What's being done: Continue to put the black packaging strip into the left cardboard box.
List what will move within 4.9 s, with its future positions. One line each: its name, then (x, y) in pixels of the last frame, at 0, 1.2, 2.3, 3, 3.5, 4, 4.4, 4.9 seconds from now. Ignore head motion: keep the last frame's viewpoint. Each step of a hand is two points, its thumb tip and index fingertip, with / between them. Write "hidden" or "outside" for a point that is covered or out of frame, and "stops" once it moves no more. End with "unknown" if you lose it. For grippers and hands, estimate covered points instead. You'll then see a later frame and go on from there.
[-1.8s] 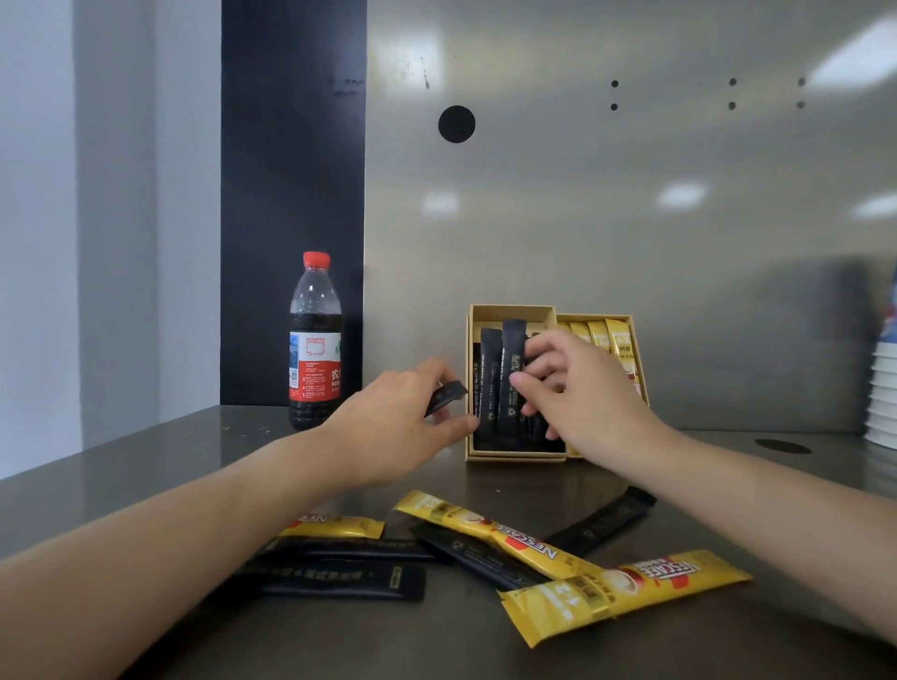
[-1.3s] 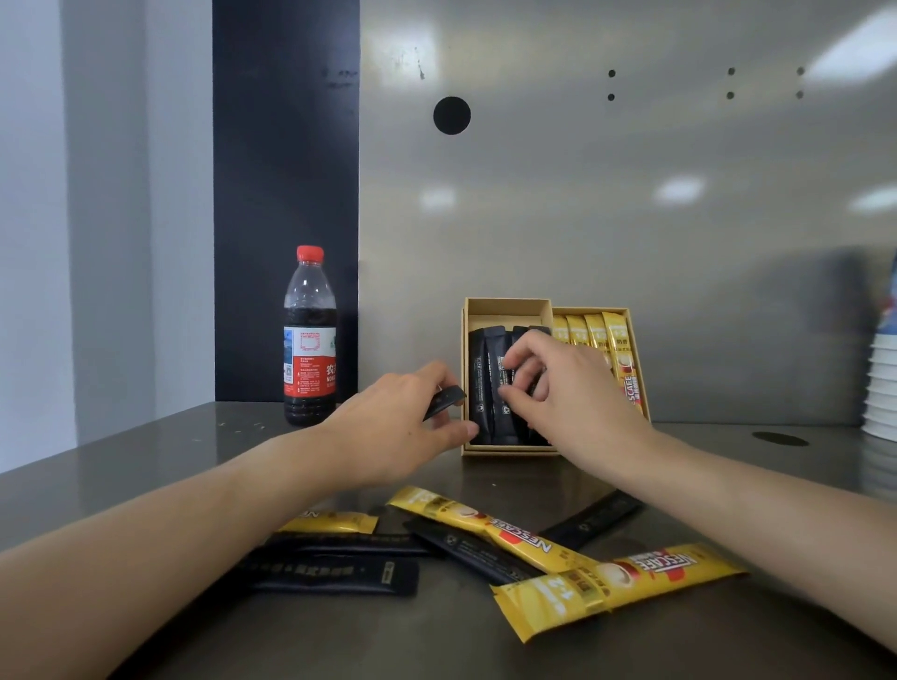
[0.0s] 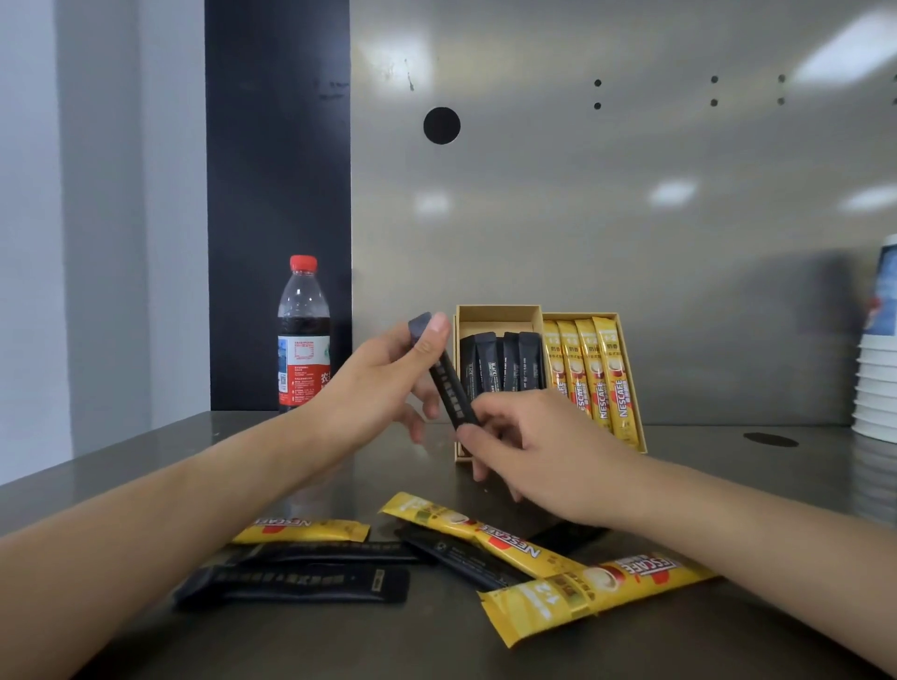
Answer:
black coffee stick packet: (447, 383) (456, 399) (503, 394) (513, 379) (513, 379) (513, 379) hidden hidden
black coffee stick packet: (565, 537) (565, 537) (565, 537) (565, 537) (600, 498) (529, 378) (527, 371) (492, 388)
left hand: (449, 321)/(458, 364) (444, 354)/(450, 370) (465, 420)/(471, 379) (453, 409)/(468, 410) (455, 406)/(470, 413) (481, 397)/(474, 416) (474, 400)/(470, 399) (482, 428)/(466, 359)
right hand: (460, 430)/(468, 459) (458, 426)/(461, 436) (503, 400)/(505, 363) (524, 439)/(520, 439) (589, 524)/(594, 503) (512, 388)/(519, 386) (525, 365)/(514, 359) (485, 379)/(503, 356)

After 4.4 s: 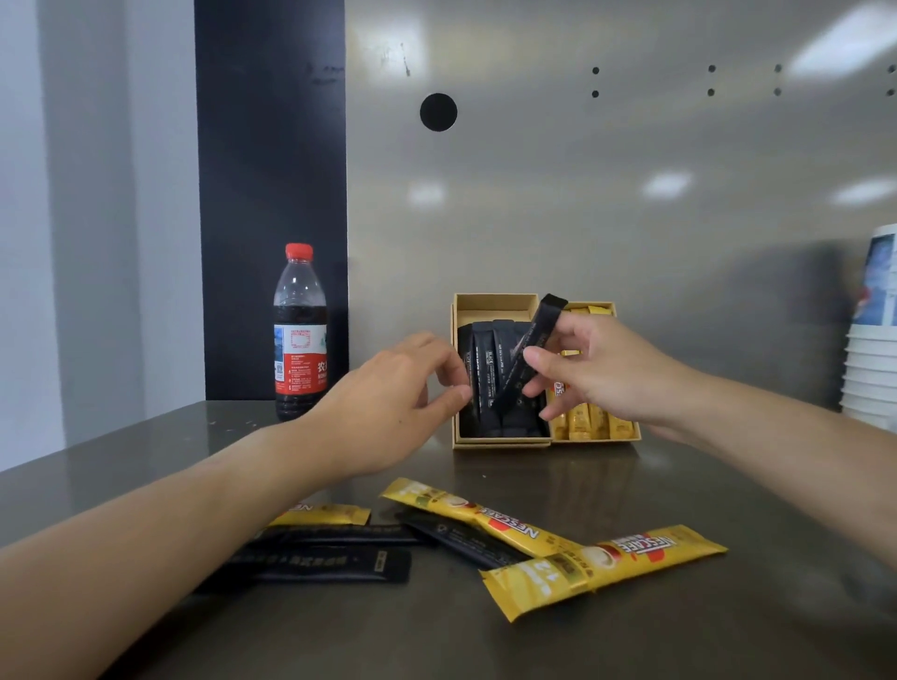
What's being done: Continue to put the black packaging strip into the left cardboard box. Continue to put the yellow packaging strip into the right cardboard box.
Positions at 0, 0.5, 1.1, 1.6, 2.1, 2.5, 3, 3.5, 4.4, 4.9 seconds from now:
black coffee stick packet: (526, 359) (491, 376) (490, 380) (492, 376) (492, 376) hidden hidden hidden hidden hidden
yellow Nescafe stick packet: (603, 566) (603, 566) (603, 566) (603, 566) (648, 551) (554, 340) (590, 344) (601, 343) (626, 355) (599, 361)
yellow Nescafe stick packet: (481, 517) (481, 517) (481, 517) (481, 517) (483, 517) (489, 520) (545, 448) (545, 425) (503, 365) (485, 349)
left hand: (473, 388)/(468, 387) (480, 416)/(464, 347) (473, 420)/(465, 346) (456, 400)/(448, 387) (470, 526)/(485, 513) (473, 525)/(490, 512) (538, 469)/(535, 439) (558, 442)/(549, 409) (519, 378)/(498, 362) (494, 358)/(479, 347)
right hand: (524, 353)/(512, 347) (483, 368)/(501, 345) (481, 378)/(480, 335) (499, 412)/(506, 412) (719, 591)/(692, 550) (563, 374)/(575, 356) (605, 358)/(608, 390) (608, 355)/(607, 391) (624, 344)/(600, 375) (585, 362)/(594, 350)

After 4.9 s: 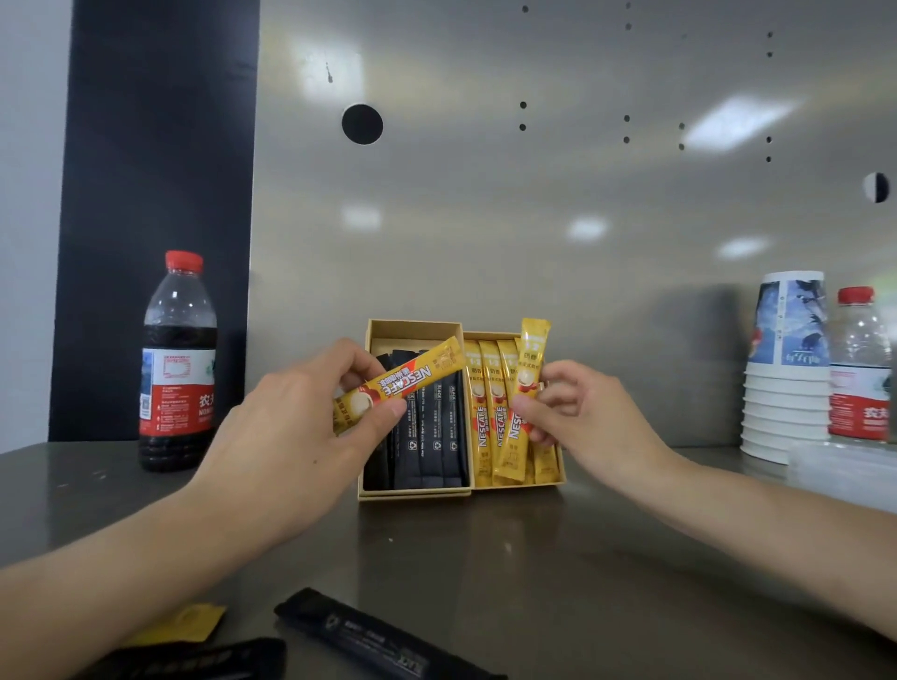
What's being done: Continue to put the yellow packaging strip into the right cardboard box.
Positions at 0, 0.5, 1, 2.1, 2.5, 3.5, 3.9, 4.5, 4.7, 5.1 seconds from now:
yellow Nescafe stick packet: (523, 400) (508, 414) (507, 409) stops
yellow Nescafe stick packet: (397, 384) (400, 389) (416, 396) (449, 432) (460, 476) (507, 430) (507, 430) (504, 426) (498, 421) (502, 411)
left hand: (404, 397)/(388, 383) (412, 401)/(391, 387) (417, 412)/(406, 398) (412, 405)/(429, 390) (412, 434)/(437, 425) (404, 427)/(424, 425) (403, 432)/(424, 432) stops
right hand: (509, 399)/(519, 386) (499, 429)/(504, 388) (511, 412)/(502, 368) (486, 440)/(487, 495) (462, 484)/(446, 477) (524, 410)/(537, 402) (525, 412)/(524, 383) (514, 483)/(497, 416) (501, 476)/(488, 416) (503, 465)/(493, 403)

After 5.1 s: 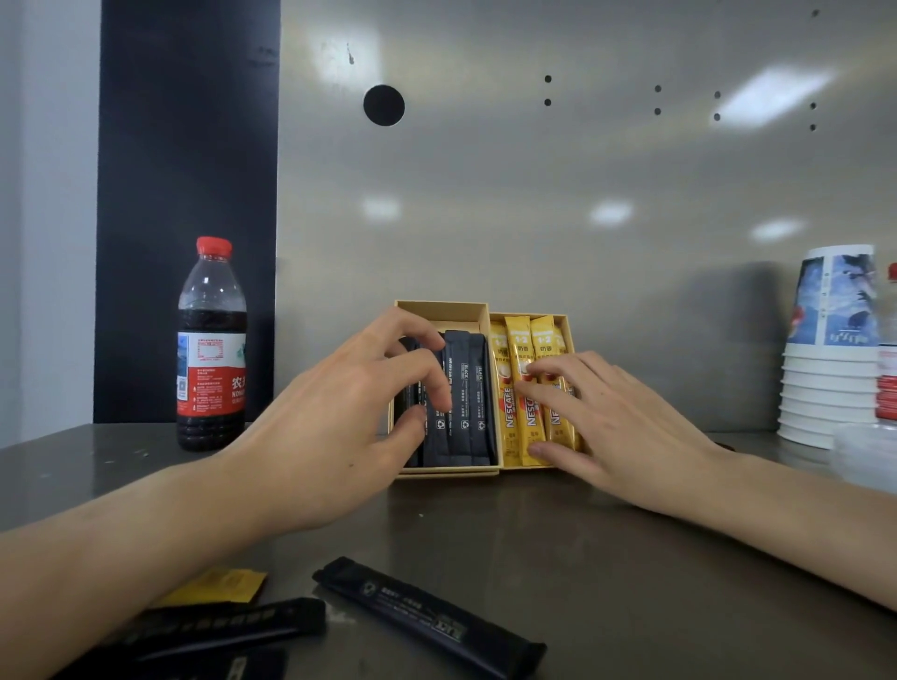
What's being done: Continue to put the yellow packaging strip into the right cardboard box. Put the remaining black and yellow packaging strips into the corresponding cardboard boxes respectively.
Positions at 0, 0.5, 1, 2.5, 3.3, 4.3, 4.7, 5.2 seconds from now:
black coffee stick packet: (425, 618) (425, 618) (425, 618) (454, 520) (482, 432) (504, 608) (536, 629) (510, 398)
black coffee stick packet: hidden hidden hidden (160, 645) (361, 584) stops
yellow Nescafe stick packet: (528, 391) (527, 392) (527, 391) (519, 372) (519, 372) (519, 372) (519, 372) hidden
left hand: (435, 409)/(453, 413) (437, 411)/(454, 414) (437, 405)/(456, 412) (195, 617)/(259, 571) (433, 420)/(400, 430) (510, 477)/(466, 474) (472, 562)/(555, 573) (479, 418)/(500, 429)
right hand: (531, 444)/(519, 383) (532, 445)/(522, 386) (534, 439)/(524, 381) (468, 533)/(441, 516) (505, 433)/(488, 418) (475, 462)/(459, 451) (503, 455)/(477, 453) (524, 403)/(492, 418)

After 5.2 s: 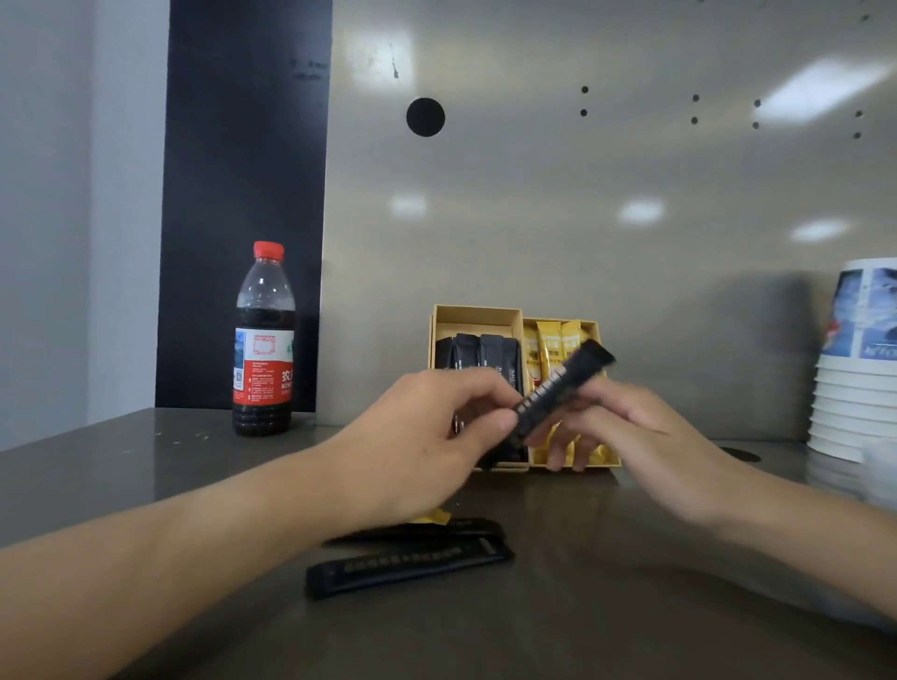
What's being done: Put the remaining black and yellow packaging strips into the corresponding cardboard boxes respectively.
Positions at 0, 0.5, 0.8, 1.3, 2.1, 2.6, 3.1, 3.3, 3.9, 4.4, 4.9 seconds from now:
black coffee stick packet: (545, 401) (543, 382) (470, 380) (450, 394) (452, 395) (458, 386) stops
yellow Nescafe stick packet: (428, 517) (428, 517) (428, 517) (428, 517) (428, 517) (344, 503) (395, 402) (404, 414) (580, 280) (560, 382) (542, 393)
left hand: (517, 419)/(536, 429) (449, 376)/(449, 342) (454, 460)/(434, 361) (462, 420)/(434, 374) (444, 393)/(419, 388) (331, 523)/(332, 505) (380, 396)/(386, 408) (386, 398)/(390, 408) (414, 333)/(418, 366) (416, 367)/(411, 397) (416, 373)/(411, 402)
right hand: (557, 406)/(527, 418) (541, 387)/(525, 380) (462, 375)/(477, 321) (443, 393)/(446, 348) (462, 391)/(453, 373) (427, 465)/(433, 470) (447, 415)/(452, 444) (439, 429)/(436, 445) (557, 304)/(558, 308) (550, 386)/(568, 390) (532, 393)/(551, 403)

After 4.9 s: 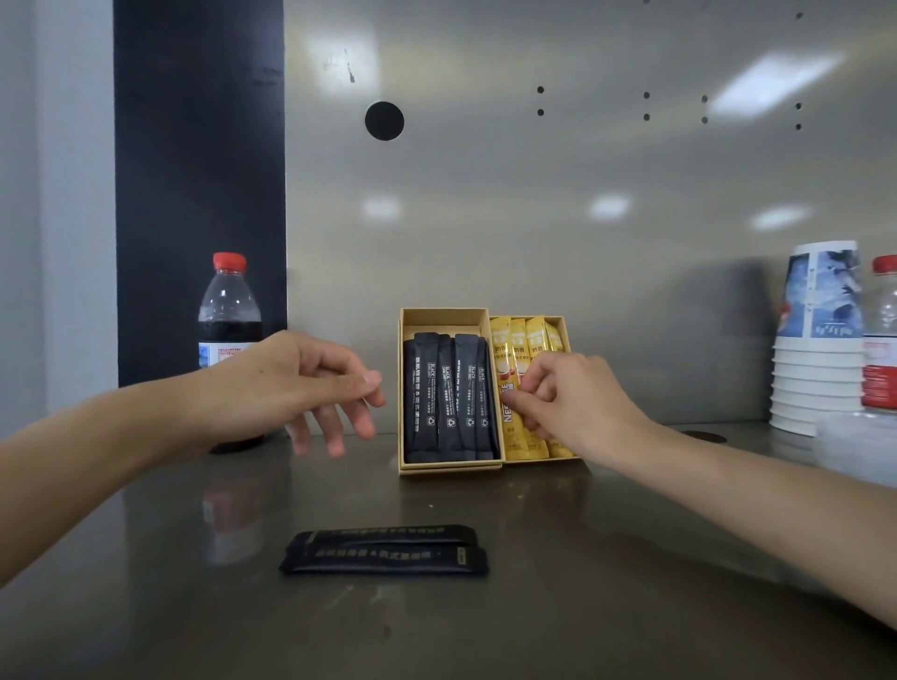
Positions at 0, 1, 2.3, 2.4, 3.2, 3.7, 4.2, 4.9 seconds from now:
black coffee stick packet: (384, 559) (399, 523) (393, 401) (396, 402) (443, 453) (437, 452) (438, 447) (438, 440)
black coffee stick packet: (384, 536) (396, 506) (475, 378) (480, 378) (474, 392) (470, 392) (466, 390) (483, 389)
yellow Nescafe stick packet: (510, 390) (497, 346) stops
left hand: (380, 377)/(378, 407) (353, 545)/(357, 539) (363, 373)/(367, 380) (363, 373)/(367, 380) (412, 423)/(436, 413) (405, 417)/(428, 409) (406, 411)/(431, 408) (399, 399)/(426, 405)
right hand: (501, 390)/(520, 398) (433, 428)/(441, 448) (476, 384)/(478, 404) (480, 383)/(484, 405) (479, 396)/(487, 407) (477, 395)/(487, 390) (469, 405)/(464, 377) (471, 396)/(463, 379)

